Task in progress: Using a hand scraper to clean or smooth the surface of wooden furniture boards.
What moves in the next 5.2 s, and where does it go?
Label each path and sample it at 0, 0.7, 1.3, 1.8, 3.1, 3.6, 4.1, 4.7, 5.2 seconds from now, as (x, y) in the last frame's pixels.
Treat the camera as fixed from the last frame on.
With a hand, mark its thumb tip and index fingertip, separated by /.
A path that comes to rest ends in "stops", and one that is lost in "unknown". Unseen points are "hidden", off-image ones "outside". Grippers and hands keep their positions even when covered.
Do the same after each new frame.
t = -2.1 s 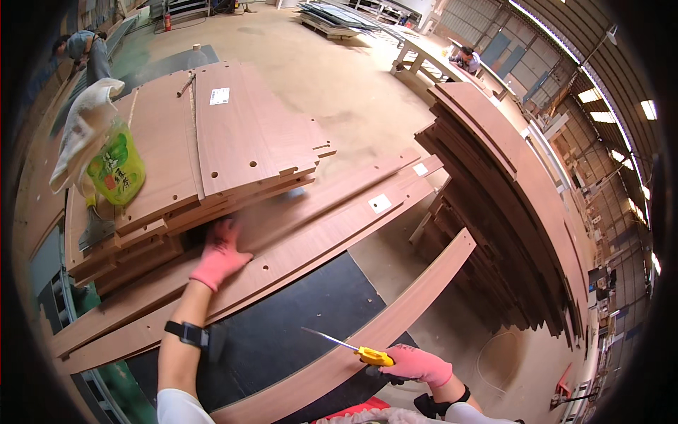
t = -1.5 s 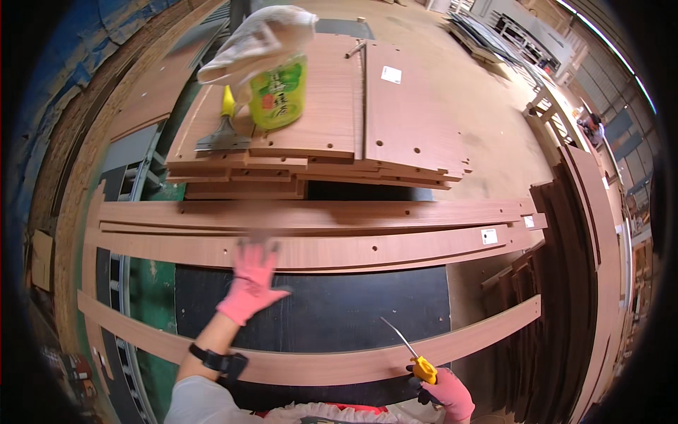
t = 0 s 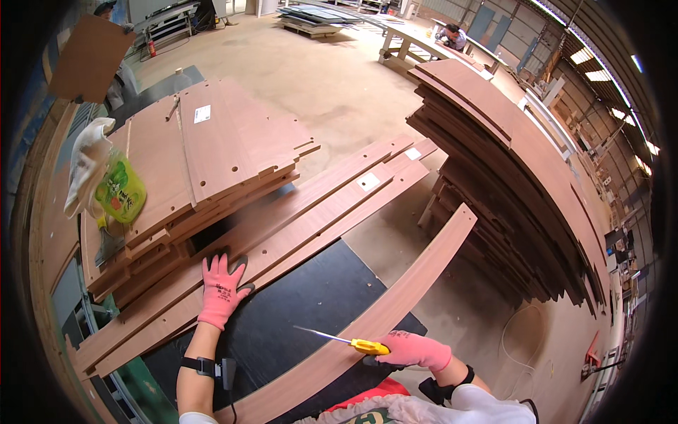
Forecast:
yellow air blow gun: (367, 347) (381, 354) (384, 349) (383, 359) (396, 357) (422, 362) outside outside outside
long wooden board with end label: (344, 348) (344, 348) (344, 348) (344, 348) (344, 348) (285, 391) (227, 412) (206, 423) (214, 420)
long wooden board with white label: (260, 260) (238, 273) (241, 272) (241, 269) (241, 281) (227, 266) stops
left hand: (251, 293)/(241, 265) (178, 338)/(157, 316) (141, 333)/(129, 352) (167, 325)/(138, 326) (305, 280)/(283, 247) (292, 409)/(258, 389) (283, 399)/(260, 382) (252, 407)/(238, 400) outside/(169, 422)
right hand: (377, 360)/(368, 347) (390, 368)/(379, 356) (393, 365)/(390, 359) (391, 373)/(384, 359) (402, 372)/(393, 360) (425, 378)/(430, 369) outside outside outside/(285, 423)

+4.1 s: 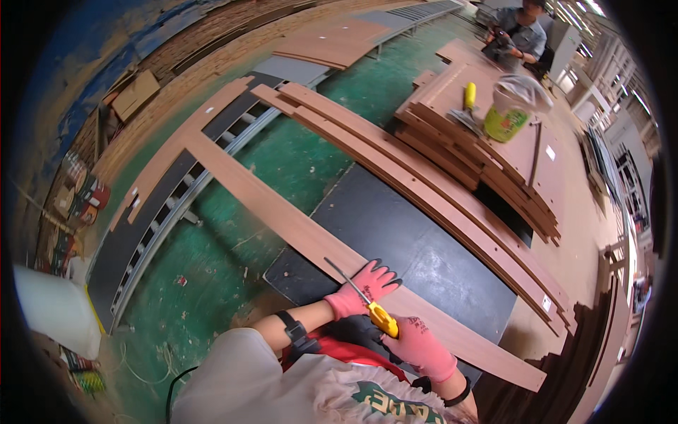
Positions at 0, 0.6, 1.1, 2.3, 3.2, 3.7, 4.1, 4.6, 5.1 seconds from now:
yellow air blow gun: (381, 318) (370, 292) (377, 311) (440, 410) (501, 416) (434, 369) (408, 316) (443, 340) (470, 326)
long wooden board with end label: (337, 258) (322, 239) (332, 257) (376, 305) (422, 281) (396, 274) (372, 255) (392, 271) (395, 273)
left hand: (381, 306)/(394, 281) (363, 281)/(364, 267) (289, 219)/(280, 198) (368, 328)/(392, 303) (417, 264)/(422, 259) (352, 264)/(364, 225) (334, 250)/(337, 207) (366, 269)/(386, 235) (375, 273)/(395, 243)
right hand: (382, 339)/(382, 322) (371, 312)/(375, 305) (375, 322)/(381, 316) (432, 415)/(425, 416) (491, 415)/(484, 418) (430, 385)/(430, 390) (406, 335)/(408, 329) (435, 349)/(427, 344) (460, 330)/(449, 331)

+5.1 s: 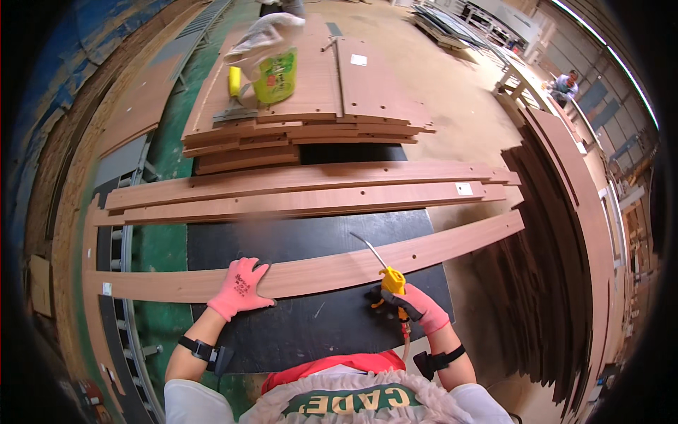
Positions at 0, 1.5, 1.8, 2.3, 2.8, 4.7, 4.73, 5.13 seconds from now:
yellow air blow gun: (393, 281) (374, 303) (372, 304) (377, 302) (385, 309) (448, 252) (447, 246) (425, 218)
long wooden board with end label: (302, 277) (289, 283) (289, 283) (289, 283) (289, 283) (290, 259) (287, 253) (308, 215)
left hand: (272, 303)/(266, 267) (235, 209)/(221, 197) (237, 205)/(220, 190) (285, 194)/(279, 176) (218, 198)/(195, 191) (282, 288)/(278, 242) (281, 279)/(278, 232) (283, 239)/(284, 197)
right hand: (384, 294)/(379, 298) (371, 317)/(371, 316) (368, 318)/(369, 316) (375, 313)/(374, 313) (381, 322)/(376, 319) (445, 266)/(428, 262) (444, 258)/(427, 254) (427, 226)/(414, 225)

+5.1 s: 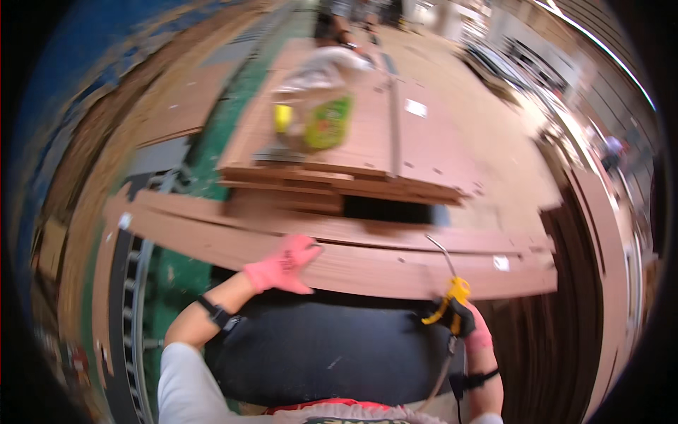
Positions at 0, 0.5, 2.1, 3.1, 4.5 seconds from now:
yellow air blow gun: (457, 291) (459, 285) (457, 371) (515, 301) (352, 399)
long wooden board with end label: (339, 269) (372, 267) (279, 214) stops
left hand: (309, 291)/(317, 249) (304, 280)/(308, 242) (187, 294)/(168, 288) (266, 298)/(249, 277) outside
right hand: (456, 301)/(443, 295) (460, 293)/(443, 287) (444, 390)/(445, 386) (503, 315)/(501, 318) (347, 415)/(346, 408)

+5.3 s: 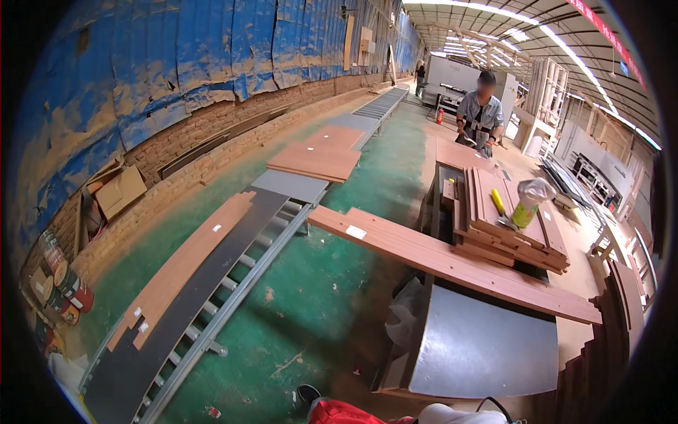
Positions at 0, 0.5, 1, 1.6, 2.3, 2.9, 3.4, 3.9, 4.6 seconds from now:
bunch of narrow wooden boards: (191, 265) (191, 265) (191, 265) (188, 295) (208, 269) (340, 329) (402, 362) (429, 347) hidden
left hand: outside (205, 416)/(207, 420) (157, 358)/(149, 356) (163, 349)/(154, 340) (152, 360)/(144, 347) (158, 310)/(161, 300) (222, 316)/(230, 300) (324, 327)/(337, 305) (159, 324)/(149, 312)
right hand: (385, 417)/(389, 416) (330, 372)/(337, 373) (259, 354)/(262, 357) (201, 344)/(206, 345) (186, 315)/(186, 315) (198, 322)/(203, 321) (368, 353)/(362, 348) (365, 347)/(362, 341) (246, 337)/(247, 340)

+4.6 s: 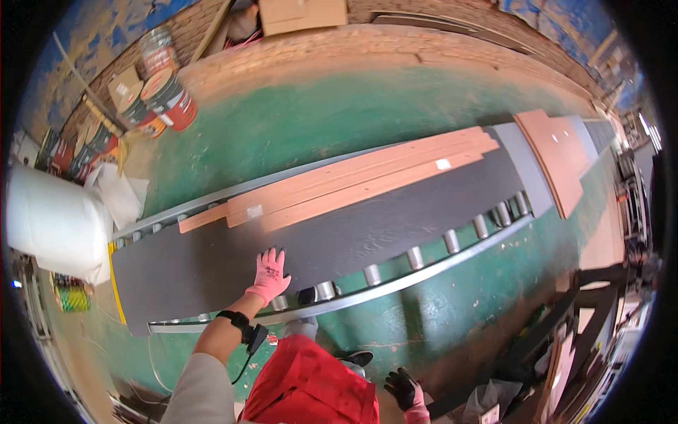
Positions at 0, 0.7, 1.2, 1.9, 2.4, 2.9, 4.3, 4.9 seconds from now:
narrow wooden strip with label: (371, 189) (364, 199) (361, 213) (376, 202) (376, 202) (376, 202) hidden hidden
bunch of long drilled wooden boards: (355, 172) (355, 172) (339, 185) (357, 210) (362, 214) (364, 223) outside outside
left hand: (293, 279)/(283, 252) (304, 236)/(295, 215) (294, 217)/(283, 195) (301, 276)/(290, 250) (286, 307)/(276, 279) (264, 332)/(249, 309) outside outside
right hand: (405, 377)/(398, 369) (332, 219)/(340, 200) (336, 229)/(344, 210) (334, 239)/(338, 219) (344, 257)/(354, 250) (327, 269)/(320, 263) outside outside

